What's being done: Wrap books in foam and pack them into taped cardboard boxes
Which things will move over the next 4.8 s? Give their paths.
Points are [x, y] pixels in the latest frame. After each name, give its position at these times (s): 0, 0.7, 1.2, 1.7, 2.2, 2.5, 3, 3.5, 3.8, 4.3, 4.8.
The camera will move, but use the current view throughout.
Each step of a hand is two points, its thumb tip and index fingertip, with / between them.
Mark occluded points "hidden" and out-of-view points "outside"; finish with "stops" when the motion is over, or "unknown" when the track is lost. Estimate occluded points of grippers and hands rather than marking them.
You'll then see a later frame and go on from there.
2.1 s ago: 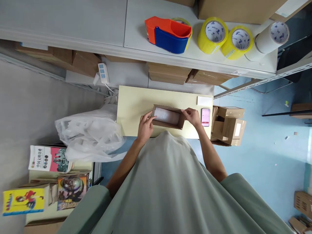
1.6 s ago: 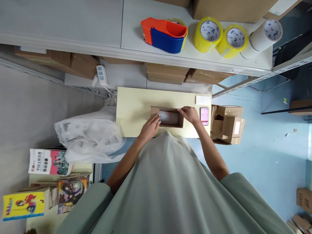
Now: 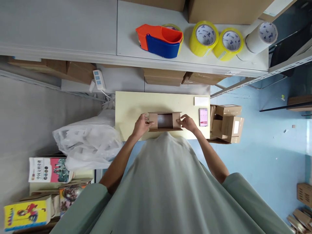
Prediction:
orange and blue tape dispenser: [160, 41] [160, 41] [160, 41] [160, 41] [160, 41] [160, 41] [160, 41] [149, 101] [145, 115] [142, 124] [147, 129]
left hand: [154, 122]/[148, 114] [157, 125]/[158, 122] [155, 123]/[159, 124] [155, 122]/[158, 124] [156, 123]/[159, 123] [156, 111]/[159, 112] [140, 67]/[149, 65] [113, 110]/[113, 99] [115, 118]/[116, 110] [123, 120]/[130, 122] [134, 123]/[141, 126]
right hand: [177, 121]/[180, 119] [177, 123]/[175, 122] [180, 122]/[174, 123] [178, 122]/[175, 123] [179, 122]/[175, 123] [174, 110]/[172, 107] [153, 49]/[165, 34] [149, 110]/[157, 100] [147, 123]/[154, 114] [143, 130]/[152, 118] [147, 130]/[162, 129]

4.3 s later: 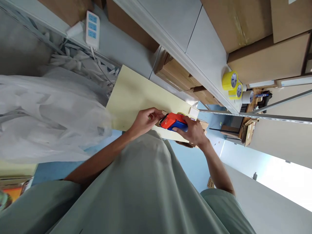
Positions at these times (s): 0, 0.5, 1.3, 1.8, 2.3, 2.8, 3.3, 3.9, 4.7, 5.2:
small brown cardboard box: [164, 119] [164, 119] [164, 119] [166, 119] [171, 120] [170, 119] [167, 120] [170, 123] [175, 125] [174, 124]
orange and blue tape dispenser: [175, 123] [180, 128] [175, 123] [176, 124] [176, 125] [178, 126] [177, 126] [183, 128] [200, 134] [196, 133]
left hand: [164, 114]/[161, 117] [161, 118]/[158, 121] [157, 114]/[155, 119] [159, 125]/[159, 115] [171, 130]/[173, 114] [167, 120]/[169, 117] [168, 124]/[166, 118] [167, 126]/[169, 119] [171, 120]/[163, 119] [170, 120]/[162, 118]
right hand: [172, 128]/[178, 119] [179, 129]/[189, 131] [171, 122]/[182, 125] [172, 123]/[183, 125] [173, 126]/[182, 125] [175, 126]/[183, 126] [174, 125]/[178, 124] [178, 127]/[183, 125] [196, 133]/[198, 135] [193, 132]/[195, 132]

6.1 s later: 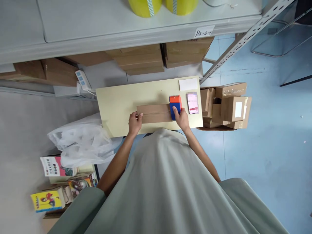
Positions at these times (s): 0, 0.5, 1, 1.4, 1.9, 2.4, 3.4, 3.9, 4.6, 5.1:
small brown cardboard box: [155, 114] [147, 108] [137, 111] [133, 113] [134, 112] [134, 109] [135, 108] [135, 108] [137, 110] [141, 116]
orange and blue tape dispenser: [175, 107] [171, 103] [168, 119] [167, 128] [169, 121] [167, 115] [167, 113] [156, 123] [170, 109] [168, 115]
left hand: [142, 112]/[140, 114] [140, 113]/[132, 113] [127, 124]/[125, 121] [124, 119]/[115, 110] [151, 108]/[150, 98] [150, 101]/[148, 96] [151, 103]/[151, 93] [152, 110]/[157, 109] [154, 112]/[158, 111] [145, 101]/[139, 93]
right hand: [174, 106]/[178, 111] [168, 103]/[172, 109] unknown

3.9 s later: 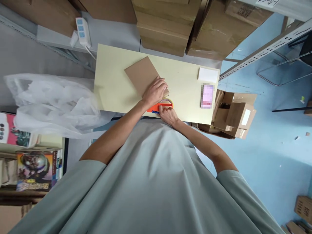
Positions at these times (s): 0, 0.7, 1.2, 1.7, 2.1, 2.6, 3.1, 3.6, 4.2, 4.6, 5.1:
small brown cardboard box: [146, 79] [148, 81] [149, 90] [147, 90] [146, 91] [144, 89] [143, 77] [144, 79] [145, 80] [142, 77] [139, 75]
orange and blue tape dispenser: [161, 107] [182, 95] [178, 102] [159, 112] [183, 81] [173, 91] [164, 101] [182, 89] [178, 84] [172, 88] [179, 74]
left hand: [165, 88]/[169, 90] [166, 91]/[170, 93] [159, 74]/[154, 65] [162, 91]/[165, 83] [162, 94]/[166, 86] [158, 87]/[157, 78] [155, 99]/[161, 91] [155, 100]/[161, 93] [157, 102]/[160, 92] [158, 101]/[162, 90] [157, 100]/[164, 89]
right hand: [157, 111]/[162, 109] [179, 100]/[183, 95] [180, 106]/[177, 101] [162, 113]/[159, 113] [182, 85]/[183, 83] [174, 94]/[174, 91] [165, 104]/[162, 105] [179, 94]/[182, 91] [174, 89]/[176, 87] [171, 92]/[169, 94] [172, 75]/[179, 77]

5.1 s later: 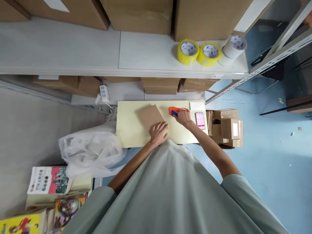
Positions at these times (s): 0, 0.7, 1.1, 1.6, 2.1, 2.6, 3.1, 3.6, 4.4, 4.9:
small brown cardboard box: [153, 120] [146, 125] [146, 125] [154, 124] [160, 128] [161, 131] [161, 132] [161, 133] [165, 124] [163, 123]
orange and blue tape dispenser: [178, 112] [153, 51] [155, 59] stops
left hand: [167, 133]/[169, 124] [138, 78]/[140, 61] [146, 104]/[148, 95] [157, 108]/[153, 104] [151, 125]/[150, 125] [150, 129]/[149, 128] [157, 131]/[151, 130] [152, 129]/[151, 133] [149, 134]/[152, 127] [178, 115]/[176, 109]
right hand: [174, 114]/[178, 113] [152, 58]/[156, 51] [165, 93]/[171, 87] [170, 126]/[165, 129] [179, 130]/[177, 129] [180, 127]/[176, 131] [170, 131]/[176, 131] [171, 134]/[172, 136] [181, 133]/[180, 126] [202, 111]/[201, 110]

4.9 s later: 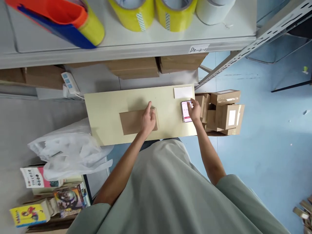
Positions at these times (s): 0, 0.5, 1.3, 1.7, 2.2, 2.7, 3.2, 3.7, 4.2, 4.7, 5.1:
white shipping label: [183, 92] [182, 92] [181, 92] [183, 91] [184, 90] [196, 88] [199, 91] [207, 104] [187, 112] [148, 125] [84, 149]
left hand: [154, 111]/[152, 102] [174, 94]/[174, 90] [173, 97]/[174, 93] [176, 93]/[175, 92] [183, 89]/[180, 92] [191, 88]/[191, 90] [187, 99]/[191, 88] [190, 100]/[187, 93] [176, 123]/[174, 125] [137, 140]/[140, 142] [93, 154]/[101, 156]
right hand: [188, 101]/[188, 99] [191, 90]/[188, 92] [189, 92]/[188, 92] [189, 92]/[190, 92] [188, 93]/[188, 94] [196, 90]/[194, 90] [203, 90]/[202, 97] [214, 105]/[209, 111] [198, 111]/[196, 120] [164, 119]/[169, 127] [106, 142]/[113, 139]

